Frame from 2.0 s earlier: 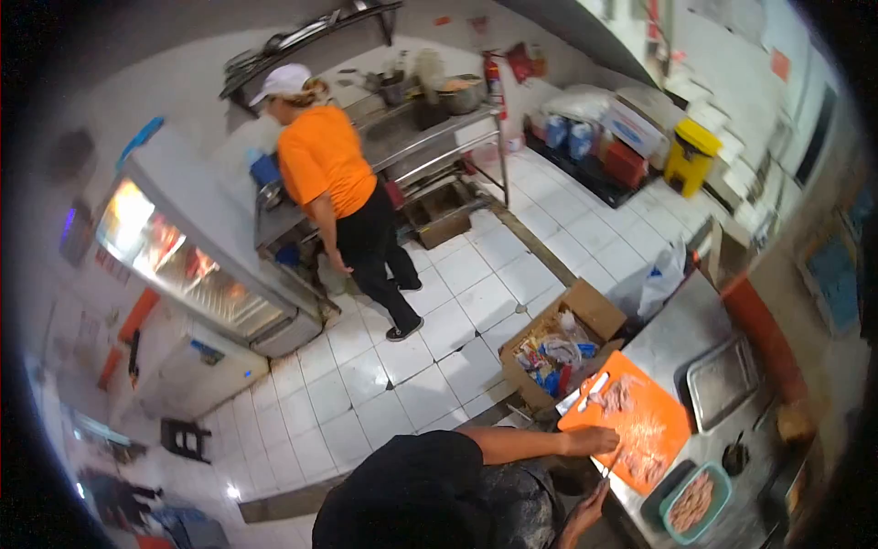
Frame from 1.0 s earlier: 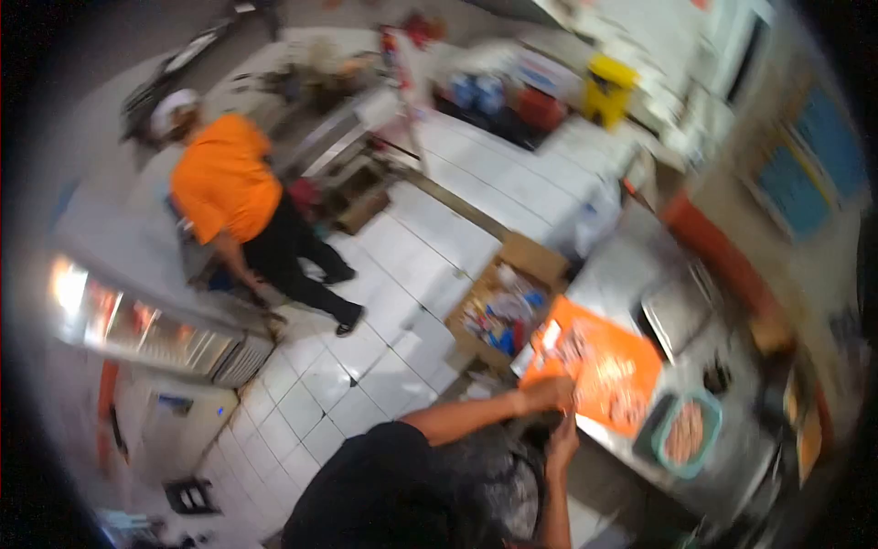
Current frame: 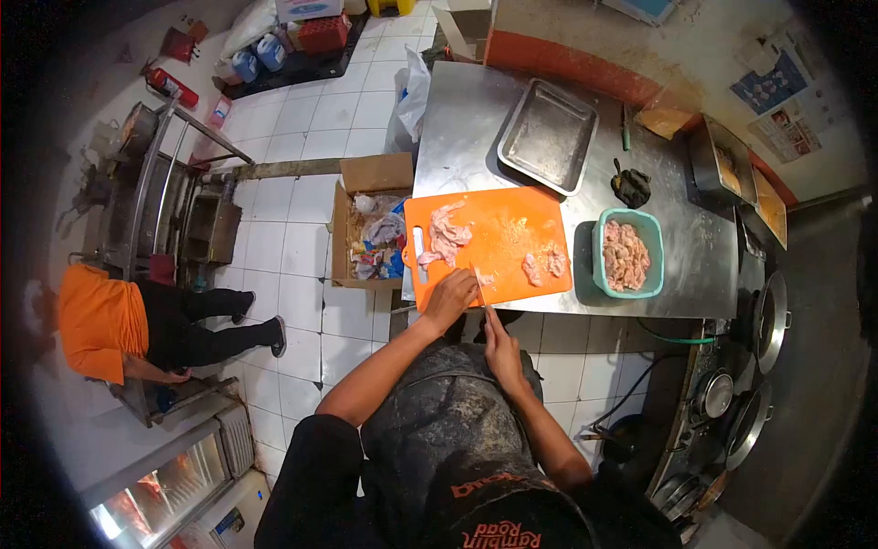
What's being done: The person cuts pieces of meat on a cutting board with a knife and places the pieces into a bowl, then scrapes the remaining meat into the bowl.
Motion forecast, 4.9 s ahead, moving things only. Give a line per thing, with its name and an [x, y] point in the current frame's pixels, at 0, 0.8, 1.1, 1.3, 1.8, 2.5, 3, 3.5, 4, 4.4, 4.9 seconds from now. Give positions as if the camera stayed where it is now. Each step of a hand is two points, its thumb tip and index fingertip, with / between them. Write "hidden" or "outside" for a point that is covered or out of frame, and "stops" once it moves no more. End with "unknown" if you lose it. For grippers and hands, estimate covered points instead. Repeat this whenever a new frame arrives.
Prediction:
kitchen knife: [484, 301] [489, 311] [489, 305] [481, 283] [552, 278] [504, 303] [504, 295] [573, 286] [618, 276] [624, 273] [657, 298]
bunch of chopped raw meat: [543, 266] [543, 266] [543, 266] [543, 266] [543, 266] [543, 266] [543, 266] [537, 264] [536, 265] [545, 260] [570, 246]
left hand: [475, 284]/[474, 282] [479, 284]/[477, 280] [466, 292]/[463, 290] [457, 298]/[455, 297] [465, 273]/[464, 272] [461, 285]/[457, 286] [444, 271]/[442, 264] [509, 269]/[511, 264] [522, 280]/[526, 267] [550, 268]/[558, 259] [580, 258]/[581, 251]
right hand: [487, 325]/[491, 301] [494, 332]/[495, 312] [495, 325]/[496, 306] [492, 310]/[494, 294] [541, 310]/[542, 287] [511, 324]/[508, 303] [506, 314]/[508, 295] [565, 293]/[565, 274] [622, 306]/[617, 289] [629, 303]/[625, 285] [654, 324]/[651, 308]

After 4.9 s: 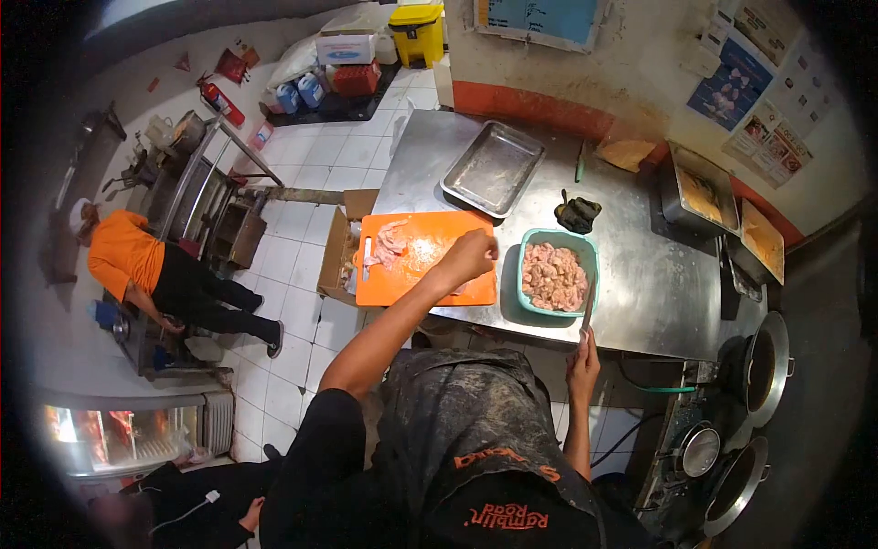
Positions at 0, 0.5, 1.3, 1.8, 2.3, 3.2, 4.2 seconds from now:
kitchen knife: [589, 310] [606, 303] [598, 297] [575, 299] [471, 282] stops
bunch of chopped raw meat: [491, 253] [510, 264] hidden hidden hidden hidden hidden
large piece of raw meat: hidden hidden [401, 249] [441, 239] [430, 261] [450, 269] [460, 270]
left hand: [489, 258]/[492, 252] [505, 278]/[505, 264] [440, 236]/[443, 226] [441, 231]/[440, 230] [413, 255]/[411, 251] [438, 286]/[443, 281] [462, 276]/[463, 266]
right hand: [583, 336]/[584, 322] [598, 333]/[600, 320] [591, 323]/[594, 309] [571, 313]/[573, 298] [481, 295]/[482, 287] stops

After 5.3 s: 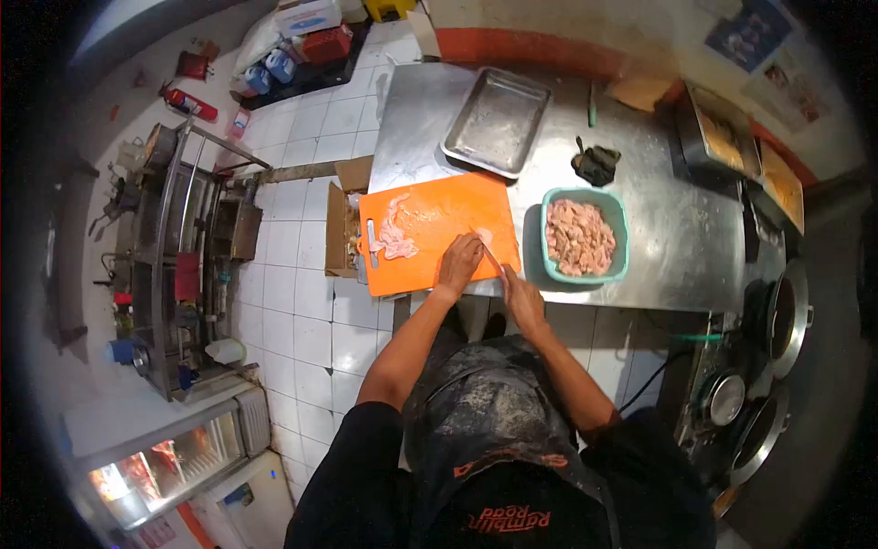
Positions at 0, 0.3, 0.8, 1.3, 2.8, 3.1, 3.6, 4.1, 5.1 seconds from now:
kitchen knife: [495, 262] [497, 265] [504, 270] [479, 273] [491, 268] [471, 274] [473, 270] [474, 271] [475, 282]
large piece of raw meat: [479, 240] [481, 241] [471, 250] [470, 247] [456, 254] stops
left hand: [481, 247]/[480, 242] [480, 245]/[481, 238] [467, 257]/[466, 249] [465, 256]/[465, 248] [451, 262]/[450, 253] [453, 260]/[454, 252] [446, 283]/[444, 278] [453, 262]/[452, 255] [457, 260]/[455, 253]
right hand: [504, 276]/[506, 265] [508, 276]/[510, 266] [519, 298]/[519, 278] [488, 294]/[484, 270] [498, 299]/[498, 277] [483, 301]/[481, 277] [487, 297]/[484, 275] [490, 299]/[485, 274] [488, 308]/[488, 287]

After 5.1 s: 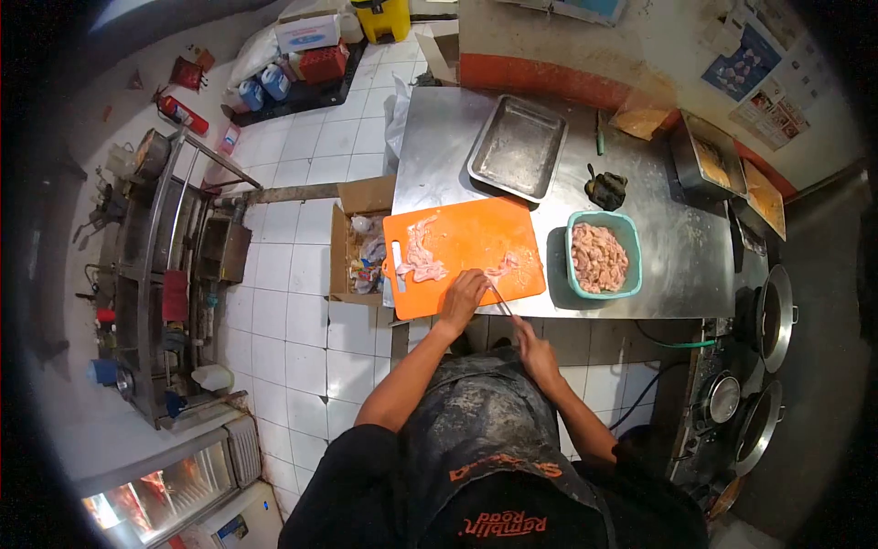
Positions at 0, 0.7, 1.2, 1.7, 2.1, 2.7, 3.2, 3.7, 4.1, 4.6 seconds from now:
kitchen knife: [503, 305] [494, 302] [482, 289] [479, 283] [489, 301] [524, 283] [577, 284] [614, 302] [634, 318] [644, 297]
large piece of raw meat: [490, 276] [487, 280] [488, 278] [491, 276] [491, 278] [513, 271] [506, 278] [594, 255] hidden hidden
left hand: [487, 283]/[485, 276] [479, 287]/[477, 283] [477, 286]/[476, 283] [477, 287]/[476, 283] [477, 284]/[476, 281] [494, 286]/[498, 271] [505, 280]/[508, 275] [591, 262]/[593, 248] [512, 281]/[511, 278] [583, 262]/[583, 250]
right hand: [517, 329]/[516, 308] [508, 327]/[503, 305] [496, 314]/[493, 293] [490, 310]/[491, 290] [499, 326]/[499, 307] [532, 308]/[531, 292] [583, 314]/[578, 297] [617, 331]/[615, 314] [631, 339]/[628, 329] [638, 324]/[630, 314]

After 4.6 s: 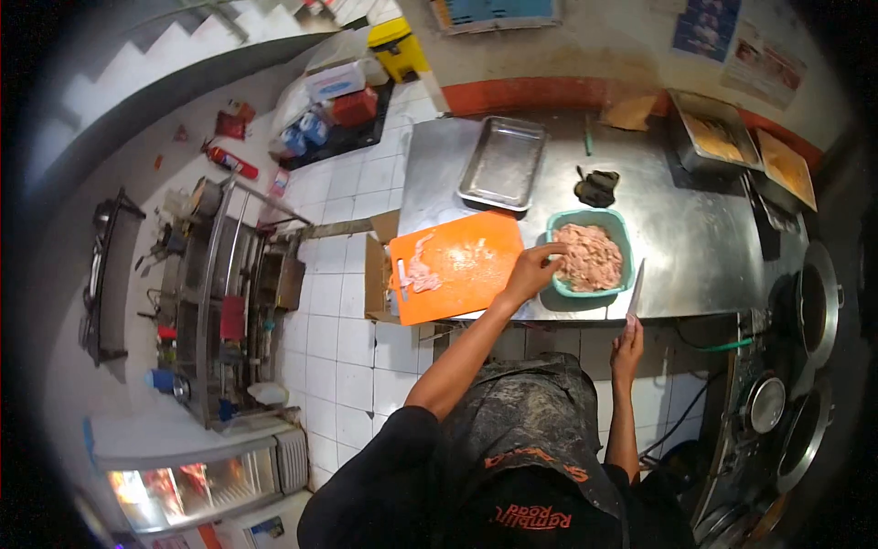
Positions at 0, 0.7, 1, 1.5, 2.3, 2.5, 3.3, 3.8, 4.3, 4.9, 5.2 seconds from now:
kitchen knife: [637, 291] [577, 271] [524, 279] [528, 280] [507, 294] [511, 302] [515, 306] [514, 308] [496, 308] stops
long strip of raw meat: [421, 255] [462, 248] [477, 248] stops
chunk of raw meat: [427, 280] [427, 280] [454, 280] [497, 277] [500, 285] [504, 285] [505, 286] [506, 284] [491, 289] stops
left hand: [554, 259]/[555, 248] [462, 246]/[463, 245] [453, 271]/[450, 267] [482, 268]/[481, 263] [491, 289]/[491, 280] [498, 284]/[497, 280] [501, 283]/[500, 279] [500, 284]/[498, 281] [481, 290]/[481, 283] stops
right hand: [631, 321]/[625, 312] [572, 302]/[568, 296] [534, 301]/[534, 295] [535, 297]/[535, 290] [519, 315]/[521, 303] [519, 320]/[522, 310] [518, 320]/[530, 326] [519, 329]/[529, 332] [500, 328]/[512, 331] stops

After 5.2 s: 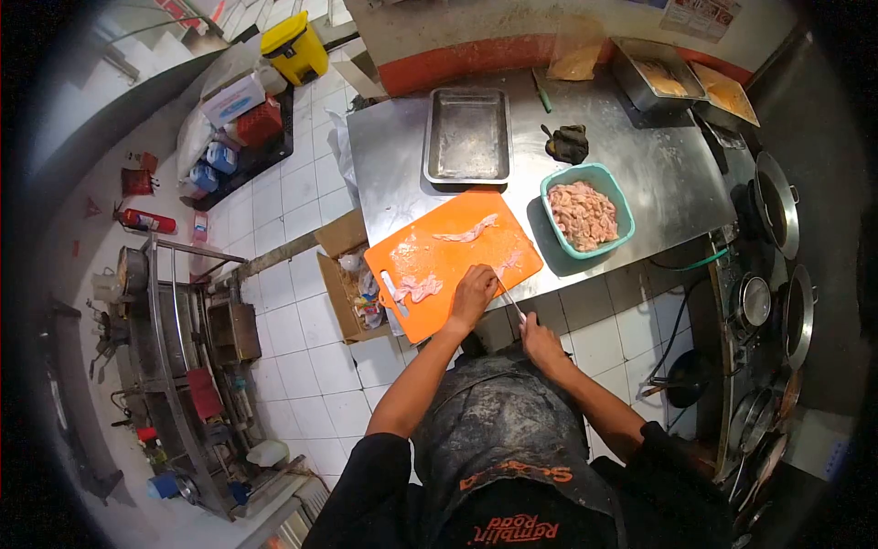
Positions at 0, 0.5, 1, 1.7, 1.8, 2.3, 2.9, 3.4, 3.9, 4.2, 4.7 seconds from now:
kitchen knife: [510, 298] [496, 277] [510, 296] [496, 298] [498, 302] [496, 297] [496, 298] [500, 303] [503, 306] [500, 289] [549, 275]
chunk of raw meat: [497, 274] [494, 275] [483, 278] [483, 276] [485, 275] [484, 276] [486, 275] [485, 275] [487, 274] [497, 269] [513, 263]
left hand: [495, 277]/[493, 273] [495, 280]/[493, 275] [479, 285]/[475, 277] [481, 283]/[478, 279] [480, 283]/[478, 280] [481, 285]/[479, 282] [479, 284]/[478, 281] [481, 287]/[479, 282] [479, 289]/[478, 284] [475, 290]/[473, 289] [506, 271]/[512, 254]
right hand: [517, 316]/[527, 315] [510, 305]/[520, 304] [518, 322]/[531, 320] [501, 318]/[513, 317] [502, 322]/[514, 321] [501, 315]/[514, 313] [503, 318]/[513, 316] [506, 320]/[516, 318] [513, 322]/[520, 321] [512, 313]/[521, 309] [551, 301]/[557, 294]

